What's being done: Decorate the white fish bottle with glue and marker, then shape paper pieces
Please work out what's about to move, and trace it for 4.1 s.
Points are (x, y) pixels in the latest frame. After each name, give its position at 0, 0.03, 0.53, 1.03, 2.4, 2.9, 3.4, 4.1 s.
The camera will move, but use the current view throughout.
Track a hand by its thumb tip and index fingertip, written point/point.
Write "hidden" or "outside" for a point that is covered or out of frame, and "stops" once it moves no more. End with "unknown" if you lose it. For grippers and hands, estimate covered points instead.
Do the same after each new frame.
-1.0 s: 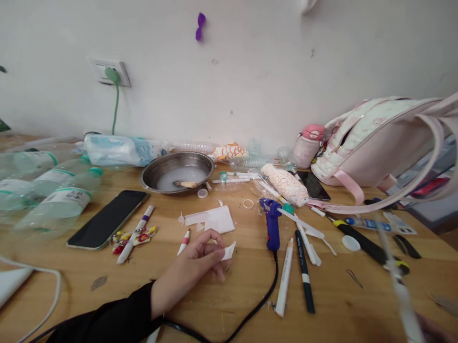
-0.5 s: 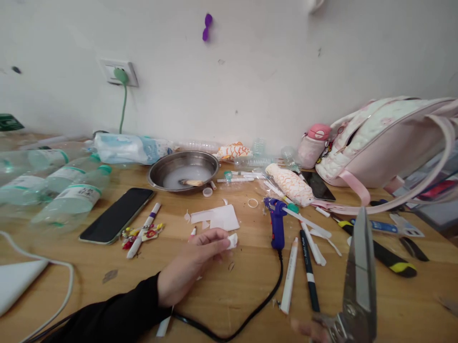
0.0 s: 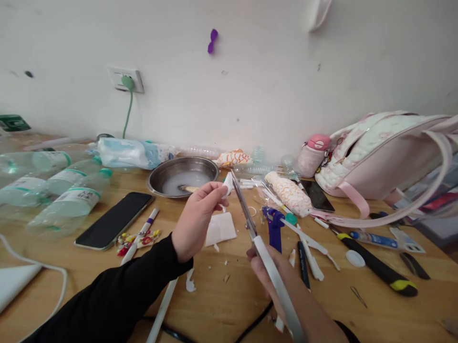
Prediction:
small folded white paper piece: (228, 184) (229, 183) (235, 192) (238, 194) (234, 198) (235, 194) (230, 194) (228, 196)
left hand: (228, 188)/(226, 196) (229, 188)/(227, 195) (236, 191)/(235, 201) (240, 193)/(237, 205) (236, 196)/(235, 200) (234, 195)/(233, 198) (233, 192)/(231, 194) (233, 196)/(224, 187)

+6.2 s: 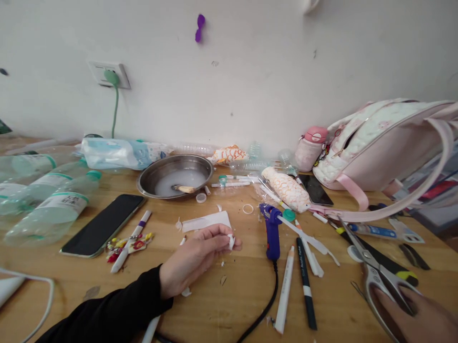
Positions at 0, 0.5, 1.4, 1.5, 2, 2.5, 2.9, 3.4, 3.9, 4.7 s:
small folded white paper piece: (231, 241) (236, 248) (241, 269) (238, 267) (240, 271) (242, 269) (242, 263) (242, 272) stops
left hand: (232, 238)/(231, 238) (236, 244)/(234, 246) (244, 261)/(240, 269) (238, 253)/(237, 267) (241, 261)/(237, 275) (244, 264)/(238, 272) (238, 247)/(234, 269) (245, 275)/(243, 270) (244, 273)/(245, 269) (244, 259)/(237, 267)

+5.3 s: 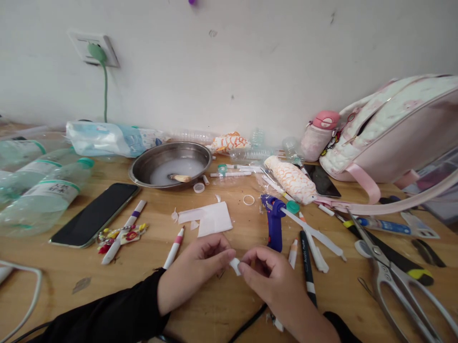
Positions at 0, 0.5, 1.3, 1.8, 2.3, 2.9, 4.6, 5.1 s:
small folded white paper piece: (235, 265) (237, 263) (233, 251) (233, 253) (233, 250) (229, 248) stops
wooden-handled paintbrush: (180, 177) (180, 177) (180, 177) (180, 177) (180, 177) (180, 177) hidden (207, 145)
left hand: (238, 252)/(228, 263) (238, 251)/(230, 262) (237, 249)/(228, 252) (241, 254)/(229, 254) (240, 254)/(230, 254) (235, 248)/(226, 249) (232, 249)/(222, 251) (232, 250)/(222, 251)
right hand: (240, 267)/(242, 272) (239, 263)/(241, 270) (246, 250)/(239, 262) (267, 313)/(300, 339) outside/(411, 291) (228, 153)/(216, 162) unknown

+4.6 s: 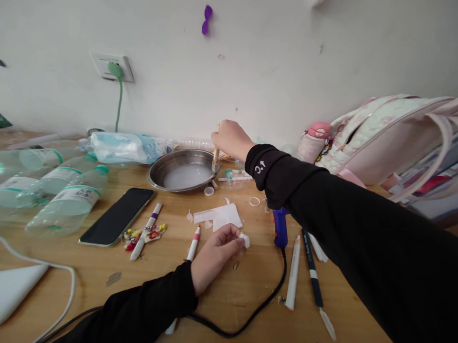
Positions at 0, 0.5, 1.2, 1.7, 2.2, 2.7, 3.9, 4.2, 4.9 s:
small folded white paper piece: (245, 240) (245, 241) (244, 240) (244, 240) (244, 240) (246, 246) (255, 254) stops
wooden-handled paintbrush: hidden (220, 153) (210, 157) (214, 158) (229, 148) (305, 142) (292, 195) (288, 210) (284, 211)
left hand: (249, 239)/(240, 241) (250, 240)/(240, 242) (251, 237)/(239, 242) (251, 239)/(240, 242) (251, 239)/(239, 242) (252, 243)/(241, 245) (253, 254)/(251, 258) stops

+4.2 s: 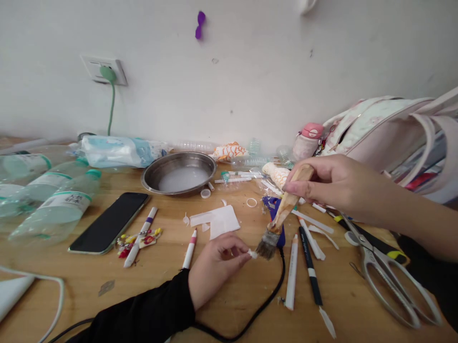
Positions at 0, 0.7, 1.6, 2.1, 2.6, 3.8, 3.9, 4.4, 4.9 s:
small folded white paper piece: (253, 253) (251, 255) (253, 253) (250, 248) (234, 232) (242, 235) (243, 236) (242, 239) (242, 242)
wooden-handled paintbrush: (285, 208) (281, 210) (286, 193) (191, 174) (192, 182) stops
left hand: (251, 255)/(249, 259) (251, 256)/(250, 262) (252, 255)/(249, 260) (249, 248)/(245, 250) (234, 229)/(235, 240) (243, 233)/(241, 236) (241, 232)/(241, 237) (230, 225)/(235, 239) (233, 231)/(240, 244)
right hand: (283, 187)/(303, 195) (276, 188)/(297, 201) (283, 167)/(309, 184) (193, 169)/(192, 174) (239, 237)/(247, 254) (248, 241)/(247, 245) (248, 242)/(247, 246) (249, 245)/(248, 249) (248, 247)/(246, 251)

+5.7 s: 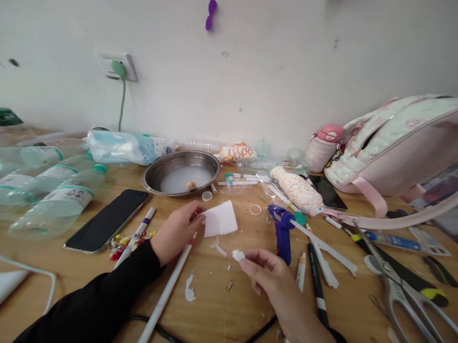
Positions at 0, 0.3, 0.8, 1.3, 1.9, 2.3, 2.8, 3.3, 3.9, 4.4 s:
small folded white paper piece: (238, 255) (242, 256) (238, 265) (247, 248) (233, 269) (235, 278) (242, 257) (243, 258) (236, 260) (238, 259)
white tissue sheet: (218, 219) (228, 210) (213, 202) (234, 221) (234, 242) (226, 224) (218, 223) (217, 232) stops
left hand: (208, 217)/(208, 217) (217, 222)/(211, 227) (199, 218)/(211, 207) (227, 251)/(234, 227) (235, 251)/(237, 247) (219, 227)/(222, 222) (212, 227)/(215, 214) (223, 241)/(228, 232) (234, 248)/(233, 258) (230, 258)/(234, 256)
right hand: (239, 260)/(240, 263) (244, 263)/(243, 258) (242, 272)/(241, 269) (250, 254)/(250, 250) (238, 278)/(238, 271) (240, 284)/(237, 277) (246, 264)/(246, 260) (248, 265)/(248, 258) (237, 266)/(240, 270) (238, 263)/(242, 268)

